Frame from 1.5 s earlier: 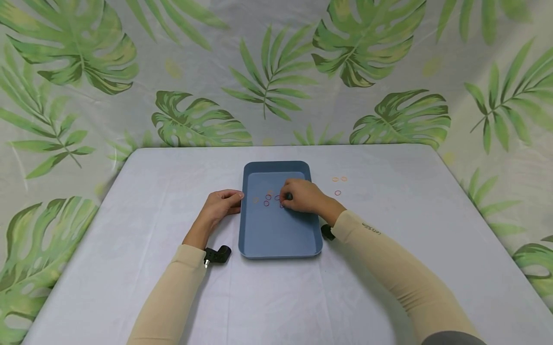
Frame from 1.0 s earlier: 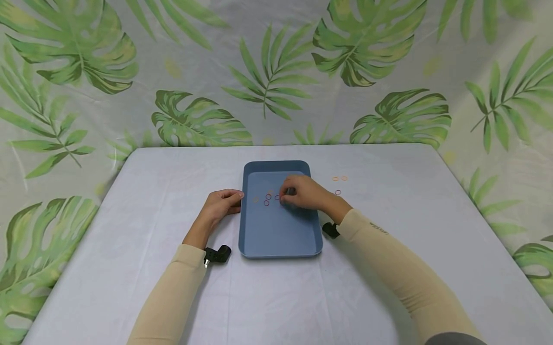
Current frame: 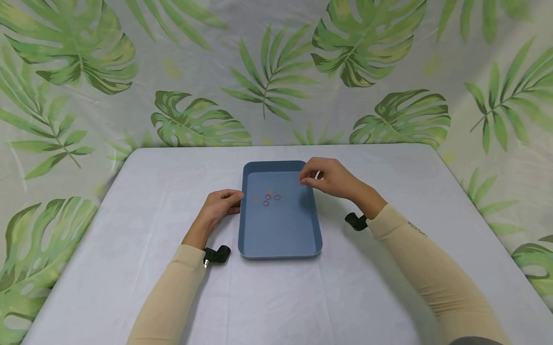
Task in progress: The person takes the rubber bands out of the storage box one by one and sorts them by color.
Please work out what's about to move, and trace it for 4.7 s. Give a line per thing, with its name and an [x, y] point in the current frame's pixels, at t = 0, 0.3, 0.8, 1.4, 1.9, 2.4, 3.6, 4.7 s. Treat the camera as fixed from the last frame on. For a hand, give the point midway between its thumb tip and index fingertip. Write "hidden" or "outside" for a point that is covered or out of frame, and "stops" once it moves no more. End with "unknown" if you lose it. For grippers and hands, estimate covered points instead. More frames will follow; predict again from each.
red rubber band: [302, 184] [318, 184] [344, 186] [350, 190] [347, 192] stops
right hand: [305, 182] [322, 182] [348, 183] [354, 187] [350, 191] [349, 190] [338, 179] [290, 184]

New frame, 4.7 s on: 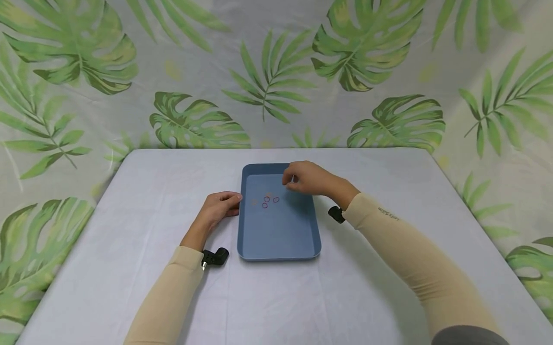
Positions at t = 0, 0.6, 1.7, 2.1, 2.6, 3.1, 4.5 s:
red rubber band: [276, 200] [276, 200] [276, 200] [277, 199] [282, 194] [300, 187] [355, 186]
right hand: [289, 186] [283, 194] [281, 198] [281, 197] [285, 191] [303, 184] [359, 183]

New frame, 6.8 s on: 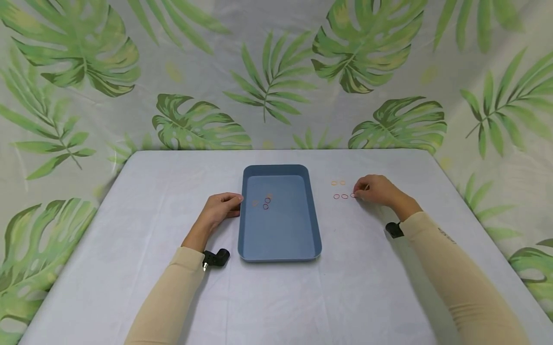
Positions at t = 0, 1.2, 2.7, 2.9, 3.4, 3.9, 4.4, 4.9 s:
right hand: [357, 192] [304, 175] [274, 191] [274, 193] [274, 194] [273, 195] [273, 195] [273, 188]

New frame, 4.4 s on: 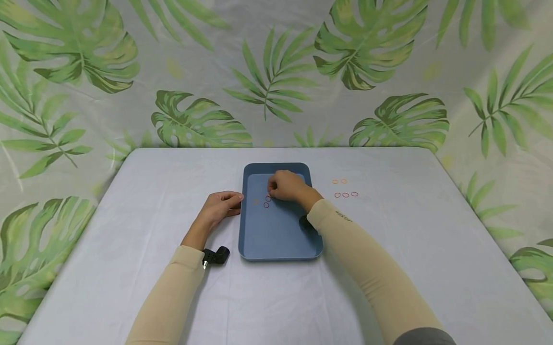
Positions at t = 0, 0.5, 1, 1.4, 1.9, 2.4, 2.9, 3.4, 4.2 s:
orange rubber band: [270, 195] [270, 186] [277, 186] [306, 175] [331, 167] [344, 172] [354, 177] [354, 180] [355, 183]
right hand: [274, 193] [274, 186] [281, 184] [308, 174] [333, 165] [347, 169] [357, 173] [357, 178] [358, 182]

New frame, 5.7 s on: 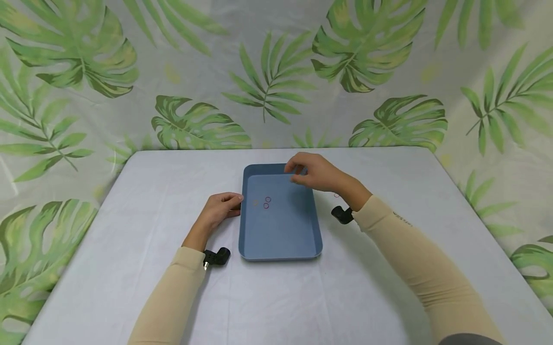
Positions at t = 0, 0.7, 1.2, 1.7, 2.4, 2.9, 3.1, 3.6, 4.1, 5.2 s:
red rubber band: [268, 199] [268, 199] [268, 199] [268, 199] [268, 199] [267, 193] [271, 186] [292, 178] [323, 176] [370, 192]
right hand: [292, 176] [274, 187] [271, 196] [272, 196] [273, 197] [270, 189] [274, 184] [296, 177] [326, 175] [373, 190]

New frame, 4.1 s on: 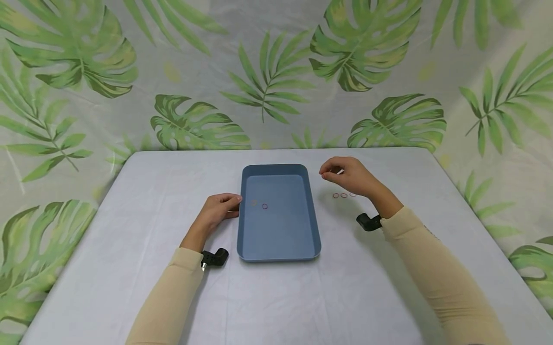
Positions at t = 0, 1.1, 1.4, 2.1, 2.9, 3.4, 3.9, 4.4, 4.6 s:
red rubber band: [321, 175] [369, 192] [366, 190] [363, 193] stops
right hand: [325, 174] [372, 190] [370, 189] [366, 190] [365, 190] [344, 180] [321, 175] [292, 180] [284, 182]

